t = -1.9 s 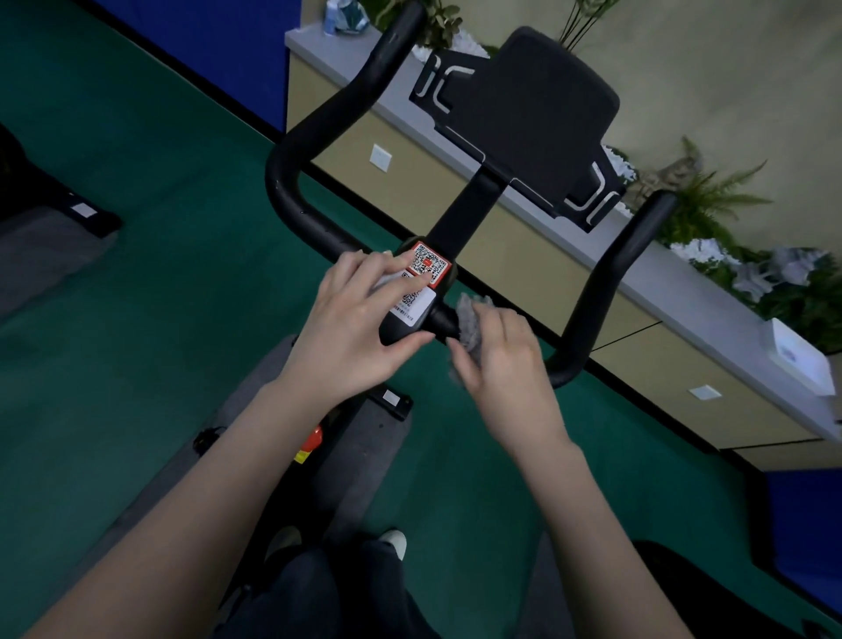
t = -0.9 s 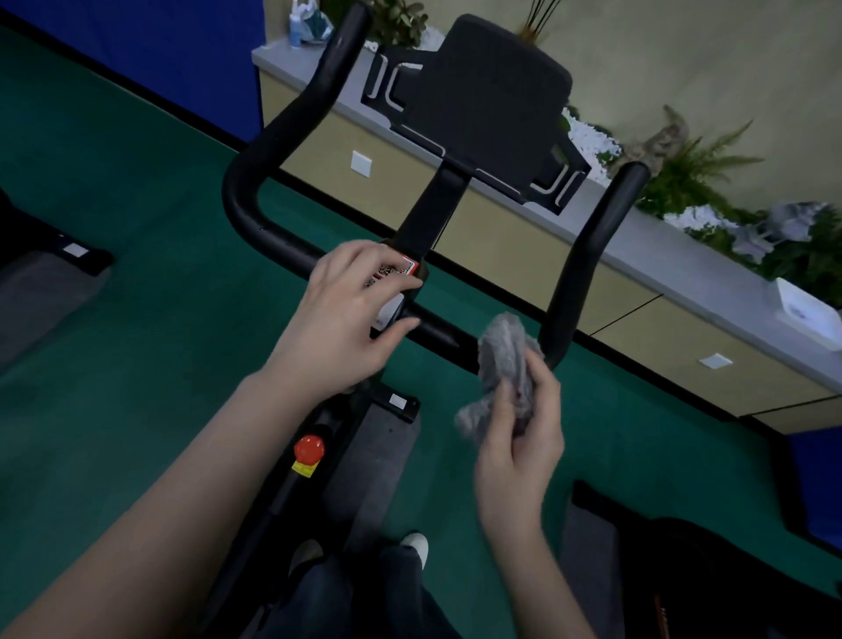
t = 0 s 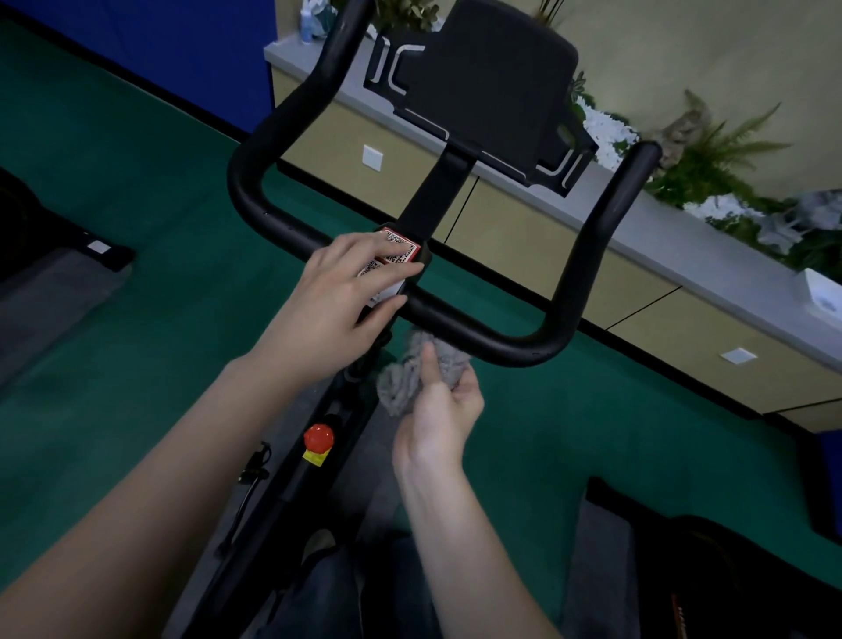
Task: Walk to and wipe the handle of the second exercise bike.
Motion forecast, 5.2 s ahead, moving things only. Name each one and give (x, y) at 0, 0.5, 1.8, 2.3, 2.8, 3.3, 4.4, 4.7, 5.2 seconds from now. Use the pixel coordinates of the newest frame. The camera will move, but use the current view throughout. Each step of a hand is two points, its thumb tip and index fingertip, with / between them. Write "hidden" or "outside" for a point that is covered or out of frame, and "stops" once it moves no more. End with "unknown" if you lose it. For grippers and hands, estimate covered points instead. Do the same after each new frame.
grey cleaning cloth: (418, 373) (452, 385) (447, 282) (512, 320) (517, 317) (566, 355) (549, 361) (577, 307) (523, 323)
left hand: (398, 298)/(414, 263) (399, 296)/(413, 266) (427, 329)/(405, 266) (489, 353)/(465, 295) (501, 361)/(466, 320) (498, 354)/(468, 317) (482, 351)/(471, 319) (482, 354)/(470, 319) (527, 366)/(490, 319)
right hand: (423, 349)/(431, 342) (463, 363)/(470, 374) (439, 280)/(426, 272) (525, 330)/(502, 321) (535, 323)/(508, 314) (545, 353)/(578, 348) (591, 349)/(581, 330) (580, 317)/(595, 291) (527, 320)/(518, 318)

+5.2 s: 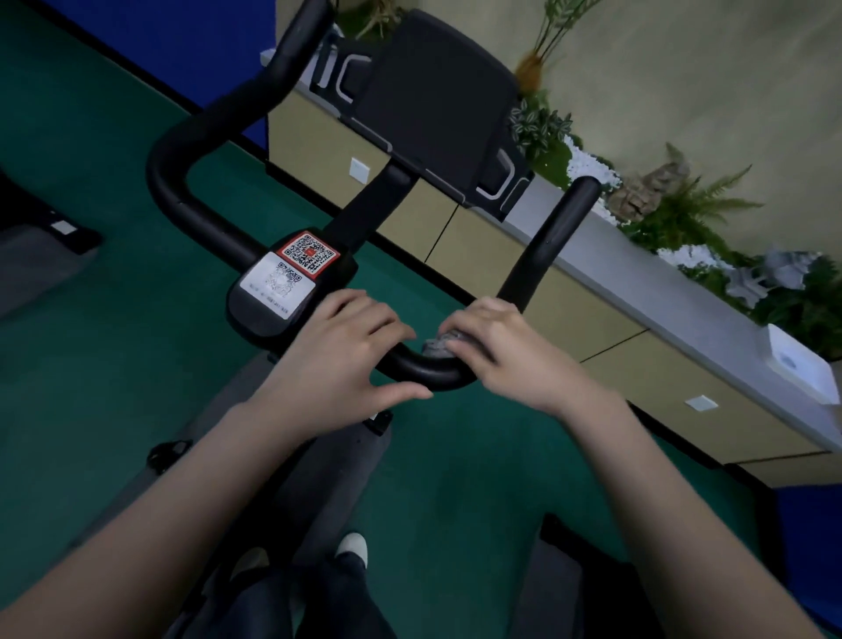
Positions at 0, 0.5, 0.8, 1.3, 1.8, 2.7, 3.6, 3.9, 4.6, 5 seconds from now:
grey cleaning cloth: (445, 345) (471, 343) (476, 342) (461, 313) (513, 313) (517, 337) (500, 365) (528, 335) (511, 267) (484, 277)
left hand: (433, 390)/(408, 337) (455, 392)/(424, 360) (457, 389)/(428, 358) (457, 390)/(429, 359) (477, 364)/(446, 352) (491, 368)/(479, 332) (511, 356)/(486, 324) (526, 336)/(498, 308) (515, 336)/(492, 312) (513, 337)/(489, 313)
right hand: (447, 342)/(442, 340) (442, 329)/(454, 339) (440, 329)/(460, 342) (471, 305)/(464, 308) (511, 321)/(513, 303) (519, 327)/(510, 310) (499, 334)/(487, 312) (531, 320)/(527, 326) (512, 277)/(505, 267) (481, 278)/(477, 280)

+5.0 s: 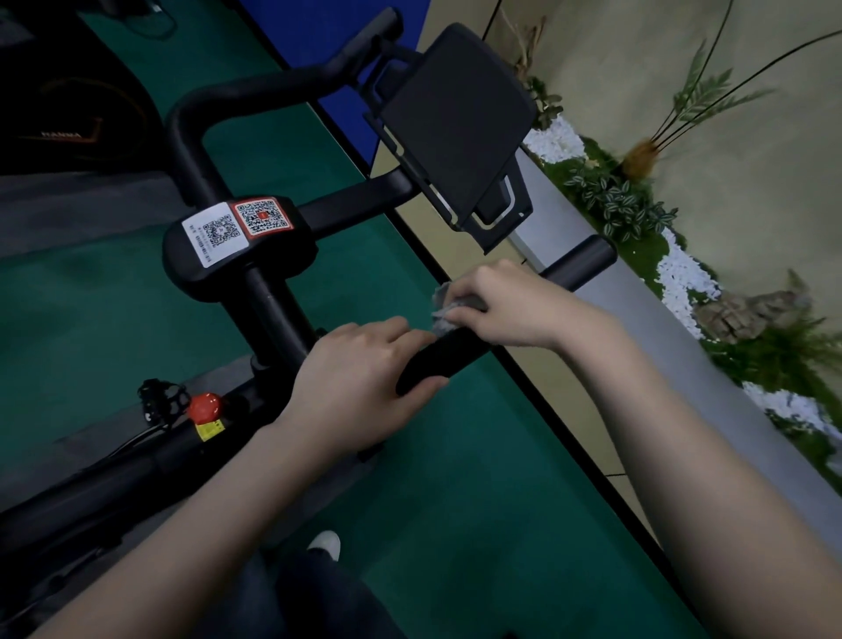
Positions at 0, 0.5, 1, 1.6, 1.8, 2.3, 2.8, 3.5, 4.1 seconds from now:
grey cleaning cloth: (450, 307) (492, 283) (529, 314) (535, 333) (544, 330) (568, 316) (595, 284) (513, 268) (527, 270)
left hand: (445, 377)/(433, 344) (448, 373)/(438, 343) (448, 376)/(439, 345) (449, 376)/(440, 341) (450, 377)/(441, 343) (502, 358)/(479, 308) (502, 351)/(494, 302) (500, 348)/(489, 304) (505, 343)/(497, 293)
right hand: (443, 305)/(444, 308) (487, 281)/(487, 283) (515, 327)/(528, 305) (540, 330)/(544, 325) (554, 321)/(562, 311) (581, 302)/(586, 298) (572, 286)/(588, 269) (508, 264)/(511, 260) (511, 270)/(513, 267)

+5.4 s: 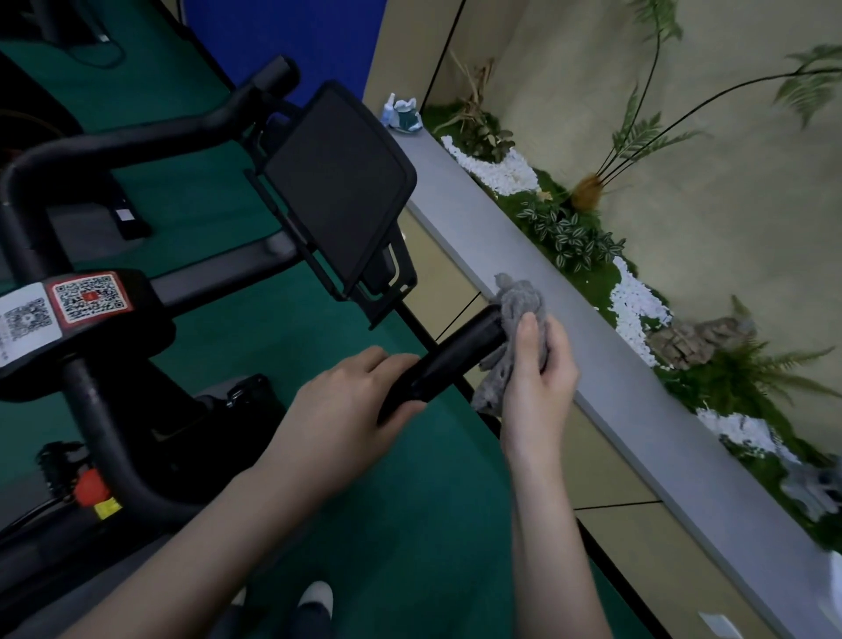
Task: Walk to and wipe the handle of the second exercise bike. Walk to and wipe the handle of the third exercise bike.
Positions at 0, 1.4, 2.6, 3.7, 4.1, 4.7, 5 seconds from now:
grey cleaning cloth: (513, 336) (450, 441) outside (657, 340) (640, 268) (513, 188) (462, 157)
left hand: (428, 397)/(427, 348) (423, 399)/(411, 363) (612, 563)/(605, 502) (573, 334)/(556, 303) (575, 287)/(554, 262) (475, 221)/(448, 208) (430, 196)/(401, 186)
right hand: (526, 314)/(503, 311) (450, 406)/(436, 395) (757, 631)/outside (642, 337)/(655, 323) (632, 266)/(636, 257) (509, 193)/(508, 182) (458, 161)/(455, 151)

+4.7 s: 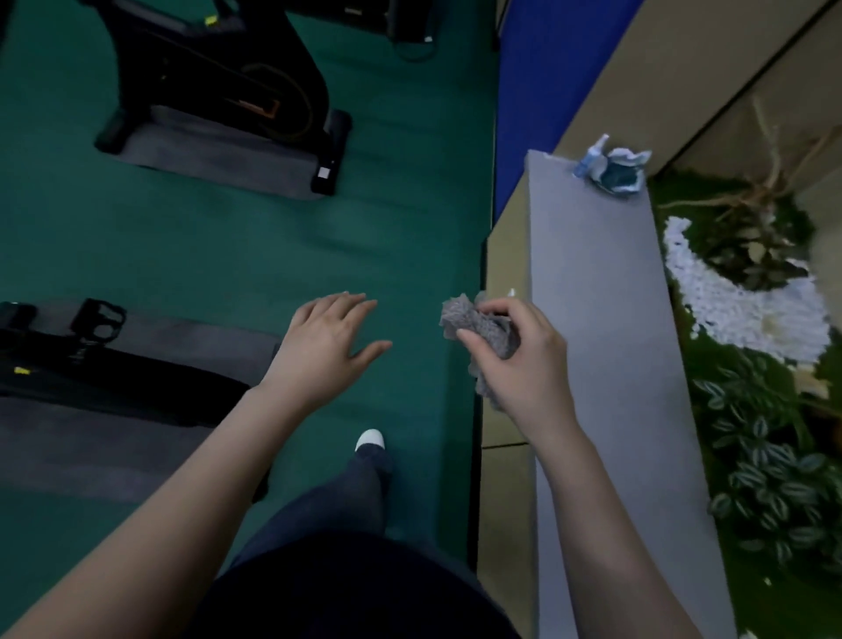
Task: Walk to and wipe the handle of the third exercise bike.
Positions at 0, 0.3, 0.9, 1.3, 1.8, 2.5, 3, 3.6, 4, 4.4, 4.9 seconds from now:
grey cleaning cloth: (479, 329) (436, 232) (415, 88) (387, 38) outside outside outside outside outside outside outside
left hand: (387, 342)/(372, 298) (353, 266)/(334, 233) (353, 153)/(318, 141) (337, 106)/(299, 99) (246, 35)/(210, 33) outside/(78, 14) (63, 13)/(34, 44) outside outside outside outside/(16, 17)
right hand: (462, 334)/(477, 315) (421, 235)/(433, 218) (406, 95)/(407, 81) (381, 45)/(378, 32) outside outside outside outside outside outside outside

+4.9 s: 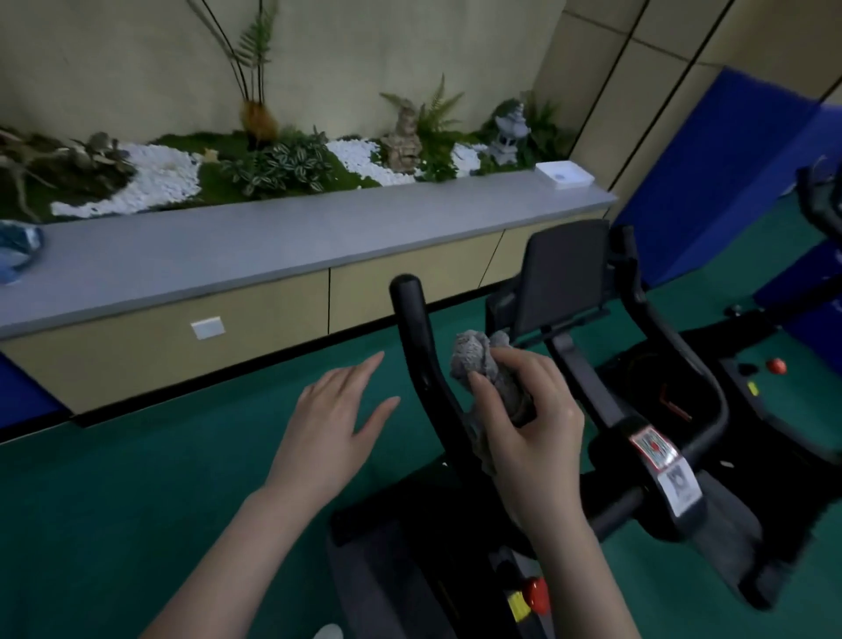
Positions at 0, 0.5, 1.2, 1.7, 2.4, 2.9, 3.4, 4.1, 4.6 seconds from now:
grey cleaning cloth: (487, 373) (396, 267) (432, 320) (437, 341) (436, 325) (444, 355) (435, 350) (437, 293) (397, 322)
left hand: (396, 401)/(383, 347) (417, 333)/(403, 301) (411, 343)/(398, 306) (407, 351)/(402, 325) (418, 361)/(413, 340) (419, 361)/(411, 350) stops
right hand: (478, 376)/(482, 358) (392, 266)/(389, 256) (427, 318)/(432, 319) (437, 338)/(438, 331) (436, 319)/(439, 311) (432, 312)/(408, 328) (432, 319)/(418, 311) (430, 293)/(431, 272) (394, 336)/(388, 343)

